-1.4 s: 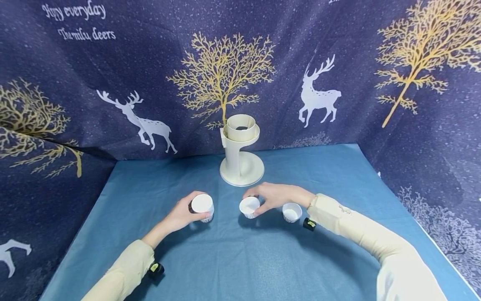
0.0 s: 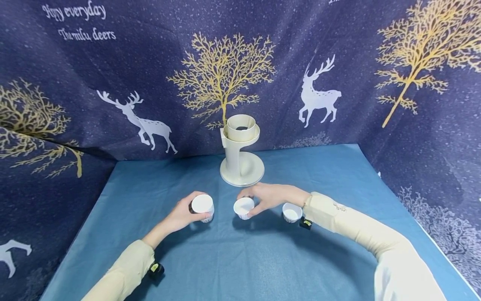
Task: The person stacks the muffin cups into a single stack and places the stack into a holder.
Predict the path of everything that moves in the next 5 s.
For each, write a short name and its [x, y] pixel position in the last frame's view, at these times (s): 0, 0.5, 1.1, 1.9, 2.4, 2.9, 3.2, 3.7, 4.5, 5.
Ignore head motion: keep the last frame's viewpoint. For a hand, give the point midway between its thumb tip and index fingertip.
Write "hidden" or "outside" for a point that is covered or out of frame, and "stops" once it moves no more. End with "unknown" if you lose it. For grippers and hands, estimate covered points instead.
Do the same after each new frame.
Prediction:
white paper muffin cup: [244, 207] [240, 208] [235, 209] [225, 208] [223, 208] [219, 206] [217, 205] [214, 205] [208, 199] [203, 200]
right hand: [241, 211] [238, 212] [232, 212] [222, 211] [219, 211] [215, 209] [213, 209] [209, 207] [204, 201] [198, 201]

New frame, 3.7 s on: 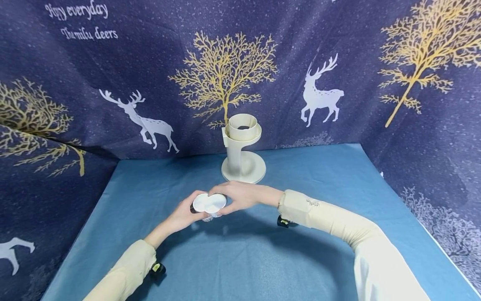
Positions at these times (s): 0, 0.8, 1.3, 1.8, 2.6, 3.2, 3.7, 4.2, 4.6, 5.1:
white paper muffin cup: [215, 204] [209, 198] [204, 199] stops
right hand: [210, 207] [205, 200] [200, 201] [198, 200] [200, 204] [201, 206] [207, 206] [224, 199] [245, 193] [269, 196]

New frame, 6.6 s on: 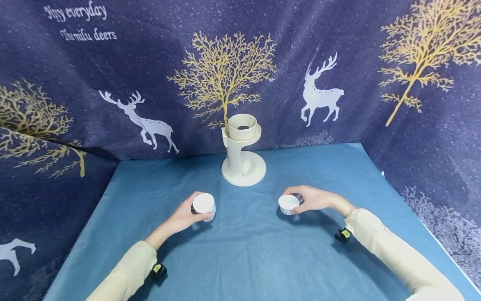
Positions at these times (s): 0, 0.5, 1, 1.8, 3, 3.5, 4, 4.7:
stack of white muffin cups: [204, 207] [204, 207] [204, 208] [204, 208] [204, 210] [204, 209] [204, 207] [214, 202]
white paper muffin cup: [289, 204] [268, 201] [252, 199] [215, 185] [202, 202] [203, 203] [203, 202] [212, 197]
right hand: [285, 207] [265, 204] [248, 202] [211, 188] [198, 204] [198, 205] [205, 208] [215, 205]

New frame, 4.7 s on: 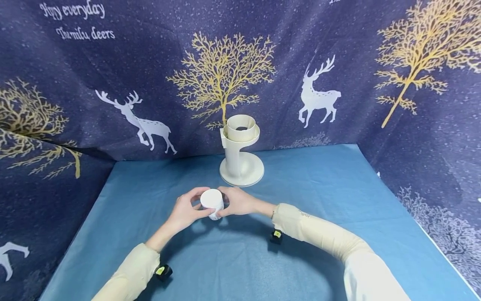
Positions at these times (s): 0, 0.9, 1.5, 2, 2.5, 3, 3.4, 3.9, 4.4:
stack of white muffin cups: [213, 203] [230, 196] [242, 185] [245, 172] [243, 161] [240, 144] [239, 130] [239, 123] [239, 120]
white paper muffin cup: [211, 198] [229, 191] [241, 178] [245, 165] [243, 152] [240, 134] [239, 120] [239, 114] [239, 110]
left hand: [211, 200] [226, 192] [239, 180] [242, 166] [238, 153] [234, 135] [233, 121] [233, 115] [233, 112]
right hand: [213, 206] [230, 199] [242, 188] [245, 173] [245, 162] [242, 142] [241, 127] [242, 119] [242, 115]

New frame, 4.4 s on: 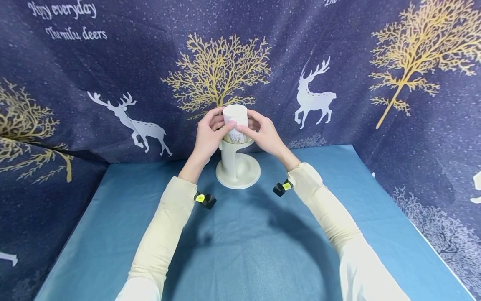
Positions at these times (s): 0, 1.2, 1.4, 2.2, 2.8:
white paper muffin cup: [235, 112] [236, 105] [237, 107] [236, 116] [237, 122]

